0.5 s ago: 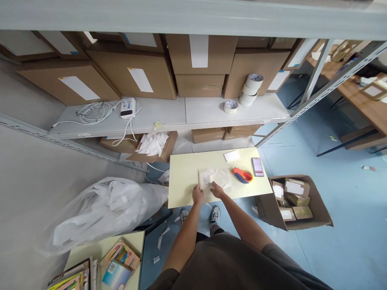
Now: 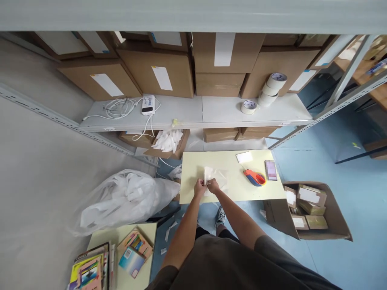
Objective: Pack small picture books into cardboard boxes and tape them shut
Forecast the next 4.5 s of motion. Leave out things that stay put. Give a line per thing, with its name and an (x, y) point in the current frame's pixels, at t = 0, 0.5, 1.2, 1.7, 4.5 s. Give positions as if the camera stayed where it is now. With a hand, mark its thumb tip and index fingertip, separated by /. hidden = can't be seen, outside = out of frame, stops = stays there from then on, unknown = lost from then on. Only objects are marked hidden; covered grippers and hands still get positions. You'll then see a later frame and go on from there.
small pink picture book: (207, 180) (217, 180) (194, 173) (187, 167) (192, 169)
translucent plastic sleeve: (213, 179) (218, 179) (194, 172) (186, 166) (192, 168)
left hand: (207, 184)/(205, 182) (226, 189)/(224, 186) (190, 177)/(191, 173) (182, 171)/(184, 168) outside
right hand: (207, 185)/(205, 183) (233, 180)/(230, 181) (201, 171)/(198, 172) (195, 168)/(196, 167) unknown

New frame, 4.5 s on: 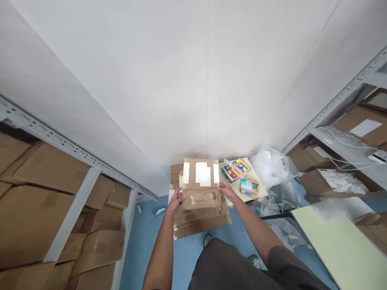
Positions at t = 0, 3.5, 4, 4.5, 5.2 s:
small cardboard box with white labels: (201, 184) outside outside (385, 253) (378, 249)
left hand: (186, 195)/(184, 188) (379, 244)/(378, 234) (378, 238)/(374, 230) (376, 232)/(374, 231) (378, 232)/(371, 232)

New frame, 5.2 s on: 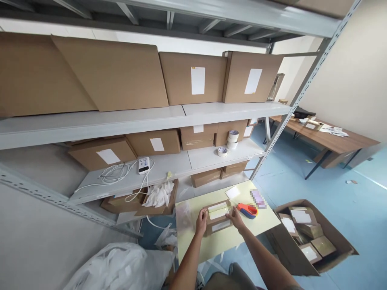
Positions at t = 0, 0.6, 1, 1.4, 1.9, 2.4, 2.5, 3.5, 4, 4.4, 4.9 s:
small cardboard box with white labels: (218, 217) (216, 217) (216, 216) (218, 214) (222, 213) (225, 211) (224, 211) (223, 216) (221, 219) (224, 219) (225, 220)
orange and blue tape dispenser: (247, 210) (247, 210) (247, 210) (247, 210) (245, 206) (242, 208) (241, 209) (229, 206) (223, 212) stops
left hand: (208, 210)/(208, 210) (210, 216)/(208, 212) (208, 215)/(207, 211) (210, 214)/(209, 211) (209, 214)/(208, 212) (212, 212)/(209, 206) (212, 212)/(209, 207) (214, 211)/(212, 209) (212, 212)/(211, 208) (212, 203)/(217, 209) (215, 200)/(213, 201)

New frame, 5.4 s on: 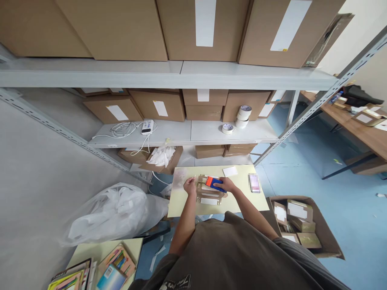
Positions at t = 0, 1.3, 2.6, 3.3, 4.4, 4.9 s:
small cardboard box with white labels: (209, 193) hidden (217, 187) (213, 185) (211, 188) (209, 181)
orange and blue tape dispenser: (215, 184) (221, 186) (244, 186) (238, 186) (239, 191) (239, 191)
right hand: (213, 185)/(218, 185) (220, 186)/(226, 188) (240, 188)/(245, 186) (229, 185)/(229, 184) unknown

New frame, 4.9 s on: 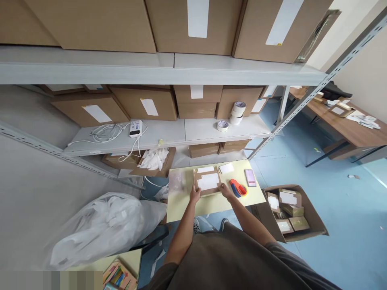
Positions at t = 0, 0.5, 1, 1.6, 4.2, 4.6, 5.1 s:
small pink picture book: (176, 181) (176, 181) (176, 181) (176, 181) (170, 185) (172, 177) (209, 169)
translucent plastic sleeve: (176, 180) (176, 180) (176, 180) (176, 180) (173, 184) (175, 175) (206, 168)
left hand: (200, 188)/(197, 184) (202, 185)/(197, 179) (202, 197)/(200, 184) (211, 188)/(210, 181) (170, 192)/(171, 188) (168, 184)/(169, 179) (204, 177)/(201, 170)
right hand: (218, 185)/(219, 184) (220, 185)/(221, 179) (225, 196)/(223, 183) (217, 188)/(218, 175) unknown

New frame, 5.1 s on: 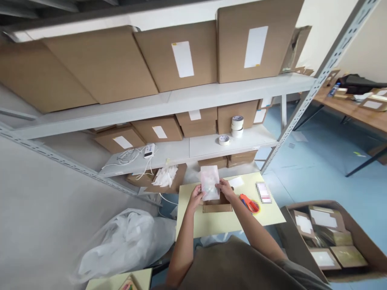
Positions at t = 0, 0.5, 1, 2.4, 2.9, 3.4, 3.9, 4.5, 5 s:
small pink picture book: (210, 184) (231, 186) (218, 192) (217, 200) (217, 200) hidden hidden hidden hidden
translucent plastic sleeve: (210, 182) (228, 184) (219, 189) (214, 199) (214, 199) (214, 199) hidden hidden hidden
small cardboard box with white labels: (217, 202) (217, 202) (217, 202) (219, 195) (214, 198) (215, 198) (213, 201) (217, 199) (229, 199)
left hand: (206, 191)/(204, 185) (227, 195)/(225, 184) (218, 197)/(217, 197) (209, 211)/(212, 205) (208, 208)/(203, 199) (208, 206)/(204, 186) (208, 208)/(206, 197) (211, 209)/(210, 196) (223, 209)/(221, 196)
right hand: (215, 184)/(215, 182) (235, 187)/(231, 183) (225, 190)/(222, 186) (232, 199)/(234, 191) (221, 209)/(220, 198) (227, 204)/(228, 189) (226, 204)/(226, 194) (236, 205)/(238, 192) (252, 204)/(251, 201)

